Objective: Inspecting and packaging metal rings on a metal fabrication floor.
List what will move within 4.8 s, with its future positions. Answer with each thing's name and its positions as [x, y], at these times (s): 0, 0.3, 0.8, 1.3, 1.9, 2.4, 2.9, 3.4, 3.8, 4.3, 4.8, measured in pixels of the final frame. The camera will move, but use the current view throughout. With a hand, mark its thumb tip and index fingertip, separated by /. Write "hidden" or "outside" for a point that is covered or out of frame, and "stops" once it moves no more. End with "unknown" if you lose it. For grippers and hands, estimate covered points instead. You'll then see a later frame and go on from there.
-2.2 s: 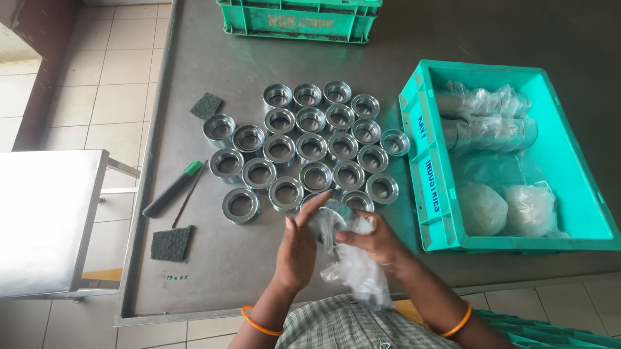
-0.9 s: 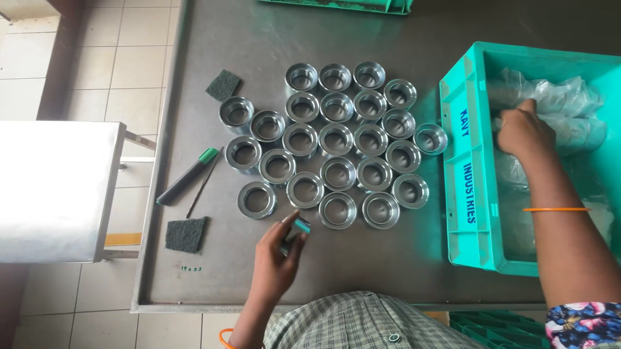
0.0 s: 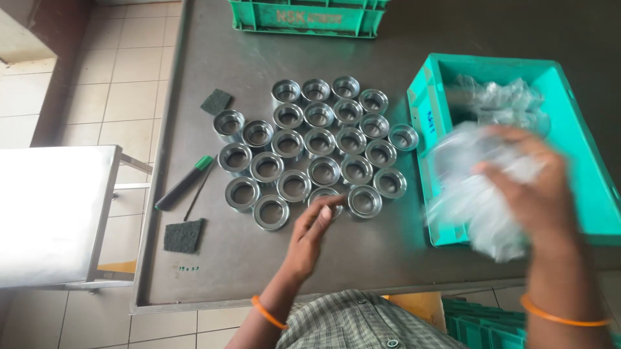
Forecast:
shiny metal ring: [461, 157] [340, 234] [329, 246] [326, 238] [341, 229] [316, 231] [315, 226] [303, 204] stops
shiny metal ring: hidden [469, 128] [469, 128] [469, 128] [469, 128] [467, 131] [466, 134] [478, 117] [382, 188] [365, 203] [349, 221]
bunch of clear plastic bags: [485, 204] [386, 265] [355, 291] [354, 283] [395, 242] [488, 179] [482, 177] [487, 159] [422, 233] [377, 261] [389, 270]
left hand: [332, 212]/[342, 199] [314, 218]/[343, 212] [293, 209]/[320, 189] [298, 219]/[337, 217] [323, 238]/[330, 219] [310, 240]/[312, 217] [305, 232]/[323, 208] [303, 209]/[315, 195] [331, 192]/[339, 172] [356, 205]/[355, 178] [308, 197]/[349, 200]
right hand: [477, 170]/[481, 137] [371, 225]/[377, 203] [346, 267]/[333, 241] [330, 259]/[330, 244] [398, 225]/[404, 188] [465, 147]/[467, 130] [457, 143]/[466, 118] [481, 130]/[493, 104] [403, 203]/[400, 172] [358, 227]/[362, 205] [353, 243]/[370, 225]

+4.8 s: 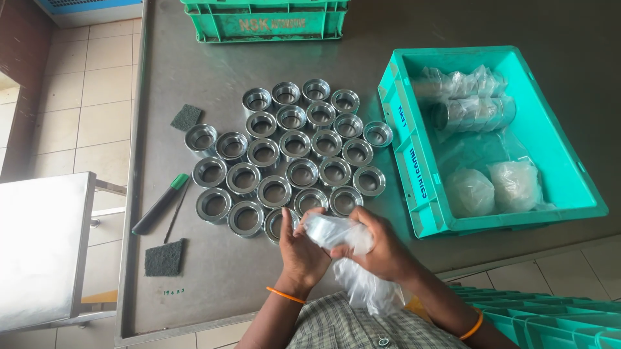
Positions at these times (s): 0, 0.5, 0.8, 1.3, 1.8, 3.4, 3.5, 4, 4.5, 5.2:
shiny metal ring: [326, 231] [325, 233] [324, 233] [330, 220] hidden [323, 205] stops
shiny metal ring: hidden hidden hidden [438, 117] [446, 126] [312, 233] [310, 234] [299, 242] [287, 253] [252, 247]
bunch of clear plastic bags: [369, 279] [511, 165] [485, 149] [456, 161] [474, 176] [333, 285] [334, 283] [367, 252] [515, 141] [463, 147]
left hand: [284, 209]/[325, 208] [315, 226]/[325, 232] [336, 255]/[330, 240] [344, 238]/[339, 198] [364, 212]/[353, 181] [286, 212]/[319, 212] [283, 214]/[317, 214] [278, 217]/[306, 227] [276, 232]/[290, 243] [277, 253]/[248, 237]
right hand: [330, 254]/[348, 234] [541, 139]/[560, 123] [458, 119]/[471, 102] [436, 128]/[427, 108] [460, 135]/[462, 101] [319, 257]/[338, 254] [329, 263]/[342, 255] [377, 231]/[385, 211] [499, 118]/[506, 108] [448, 127]/[441, 110]

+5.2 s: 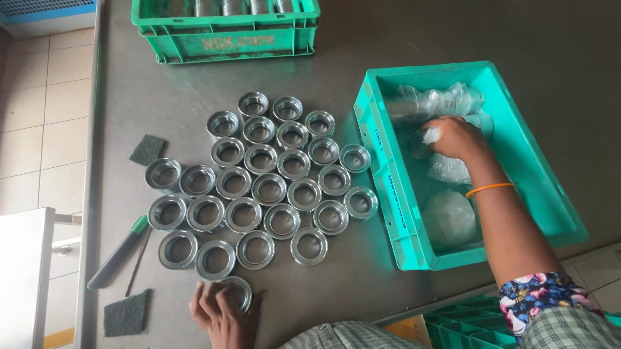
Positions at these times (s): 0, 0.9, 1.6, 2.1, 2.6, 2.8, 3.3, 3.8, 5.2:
shiny metal ring: [233, 294] [222, 277] stops
shiny metal ring: [434, 137] [310, 283] [293, 299] [287, 285] [287, 275] [280, 275] [282, 261] stops
shiny metal ring: hidden hidden hidden hidden hidden hidden [439, 138] [323, 251] [356, 270]
bunch of clear plastic bags: [449, 167] [357, 325] [346, 348] [341, 316] [448, 192] [472, 163] [458, 169] [384, 292] [483, 279]
left hand: [262, 296]/[228, 283] [271, 268]/[304, 252] [242, 274]/[284, 252] [262, 264]/[291, 270] [287, 277]/[289, 278] [300, 293]/[288, 280] [304, 265]/[286, 263] [274, 246]/[311, 220] [346, 249]/[352, 261]
right hand: [433, 146]/[424, 128] [323, 291]/[315, 262] [313, 324]/[305, 289] [344, 291]/[351, 276] unknown

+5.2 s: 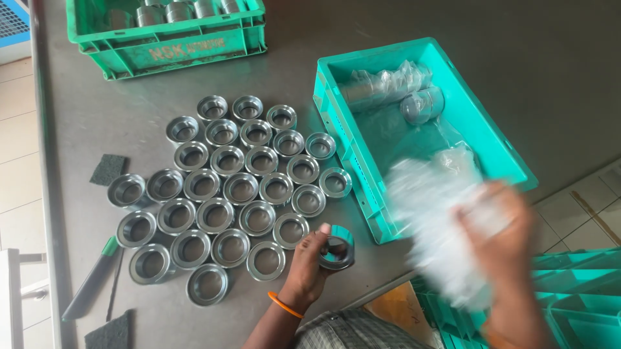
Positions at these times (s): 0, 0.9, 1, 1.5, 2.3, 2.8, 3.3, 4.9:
shiny metal ring: [335, 247] [341, 189] [340, 187] [338, 191] [335, 200] stops
shiny metal ring: [415, 109] [406, 107] [399, 114] [321, 193] [287, 282] [312, 283] [332, 241] [316, 237]
bunch of clear plastic bags: [444, 228] [421, 142] [423, 143] [380, 232] [335, 328] [377, 298] [438, 271] outside
left hand: [322, 229]/[331, 241] [346, 209]/[337, 193] [345, 208]/[338, 189] [266, 198]/[307, 175] [225, 258]/[287, 236] [287, 246]/[319, 261] [342, 265]/[337, 252] [216, 219]/[209, 191]
right hand: [446, 210]/[469, 193] [414, 118]/[404, 97] [411, 121]/[399, 101] [350, 188]/[337, 153] [302, 305]/[311, 284] [369, 263]/[383, 257] [468, 245]/[448, 216] outside

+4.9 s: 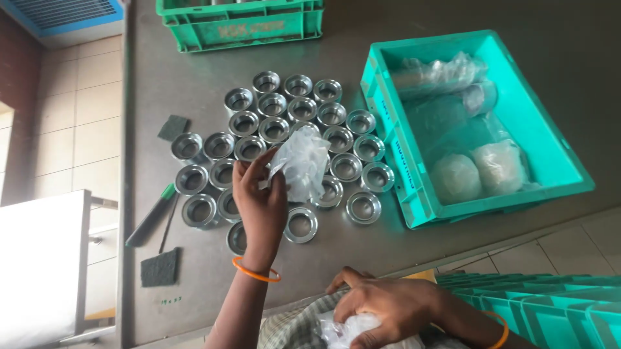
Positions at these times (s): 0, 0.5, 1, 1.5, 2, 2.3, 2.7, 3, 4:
bunch of clear plastic bags: [351, 331] [355, 294] [359, 259] [362, 224] [356, 245] [361, 245] [359, 238] [380, 209] [361, 224]
clear plastic bag: [301, 163] [332, 167] [361, 176] [375, 174] [381, 177] [379, 175] [366, 174] [328, 172] [361, 170]
left hand: [278, 177]/[275, 150] [308, 173]/[306, 144] [338, 172]/[340, 152] [356, 204]/[353, 189] [356, 182]/[368, 186] [355, 180]/[371, 184] [332, 176]/[347, 168] [306, 190]/[324, 176] [342, 197]/[358, 183]

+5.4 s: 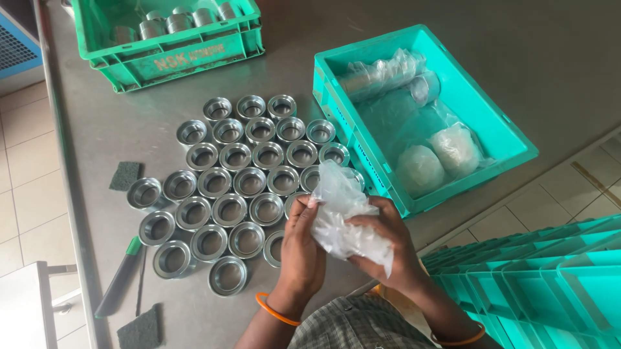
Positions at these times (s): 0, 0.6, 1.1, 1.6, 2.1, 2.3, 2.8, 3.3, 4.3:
bunch of clear plastic bags: [347, 221] [365, 206] [332, 198] [357, 203] [346, 194] [345, 194] [371, 156] [437, 153] [435, 136]
clear plastic bag: [335, 186] [345, 196] [327, 189] [348, 201] [346, 187] [345, 189] [372, 152] [439, 148] [436, 134]
round white plastic bundle: [420, 170] [420, 170] [420, 170] [420, 170] [420, 170] [420, 170] [420, 170] [404, 144] [391, 124]
left hand: [311, 204]/[318, 203] [329, 206]/[329, 199] [351, 227]/[348, 218] [342, 224]/[338, 219] [360, 223]/[348, 225] [336, 216]/[327, 225] [387, 216]/[384, 213] [411, 174]/[414, 155] [388, 118]/[387, 118]
right hand: [350, 258]/[352, 220] [363, 215]/[370, 194] [347, 220]/[349, 183] [369, 230]/[360, 182] [357, 194]/[363, 172] [370, 208]/[352, 181] [389, 154]/[397, 155] [448, 139]/[463, 128] [417, 145]/[402, 139]

